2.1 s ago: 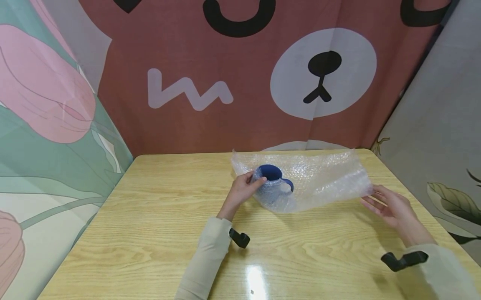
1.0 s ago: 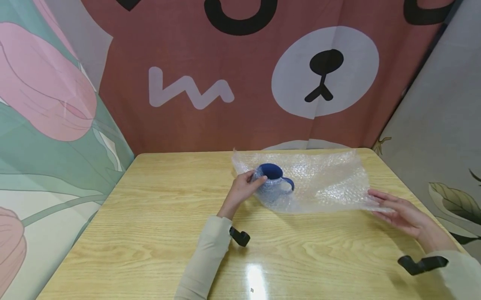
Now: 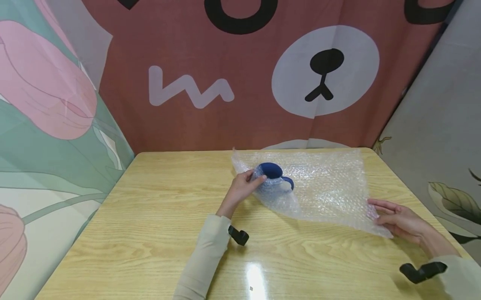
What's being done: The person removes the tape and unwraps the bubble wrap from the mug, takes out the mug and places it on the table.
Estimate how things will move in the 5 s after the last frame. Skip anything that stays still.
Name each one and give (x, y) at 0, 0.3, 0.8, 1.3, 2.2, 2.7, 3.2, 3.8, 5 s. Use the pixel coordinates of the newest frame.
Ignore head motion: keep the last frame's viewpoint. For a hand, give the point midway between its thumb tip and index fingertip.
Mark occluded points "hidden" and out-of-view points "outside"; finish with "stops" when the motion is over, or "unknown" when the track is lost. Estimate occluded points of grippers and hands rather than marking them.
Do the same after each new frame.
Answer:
right hand: (372, 211) (371, 212) (373, 211) (378, 208) (378, 187) (363, 172) (336, 168) (304, 171) (283, 185)

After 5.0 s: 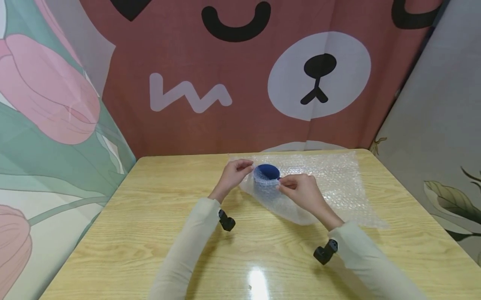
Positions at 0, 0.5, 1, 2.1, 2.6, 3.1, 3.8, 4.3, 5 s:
left hand: (255, 165) (256, 167) (252, 167) (244, 174) (239, 179) (234, 187) (227, 195) (224, 200) (221, 207)
right hand: (279, 185) (278, 186) (278, 187) (273, 192) (272, 194) (270, 198) (264, 207) (258, 218) (253, 227)

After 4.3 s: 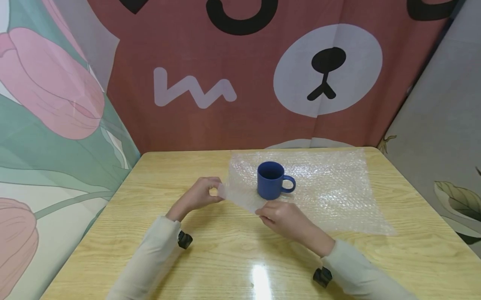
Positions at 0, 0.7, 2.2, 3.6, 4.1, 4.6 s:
clear bubble wrap sheet: (300, 188) (299, 193) (301, 198) (302, 196) (302, 195) (289, 197)
left hand: (227, 198) (224, 205) (223, 195) (242, 197) (246, 209) (248, 213)
right hand: (261, 216) (257, 226) (259, 211) (298, 163) (292, 172) (288, 178)

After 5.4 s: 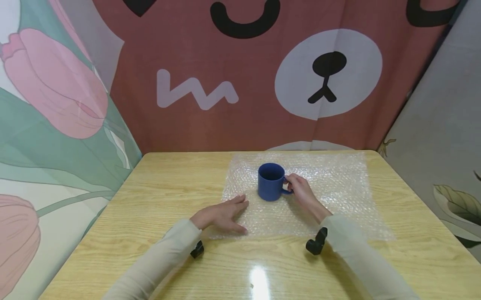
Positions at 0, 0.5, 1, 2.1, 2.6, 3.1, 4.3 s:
blue mug: (271, 182) (271, 181) (272, 183) (296, 175) (309, 171) (325, 168) hidden
right hand: (288, 180) (288, 179) (291, 178) (318, 172) (333, 168) (350, 164) unknown

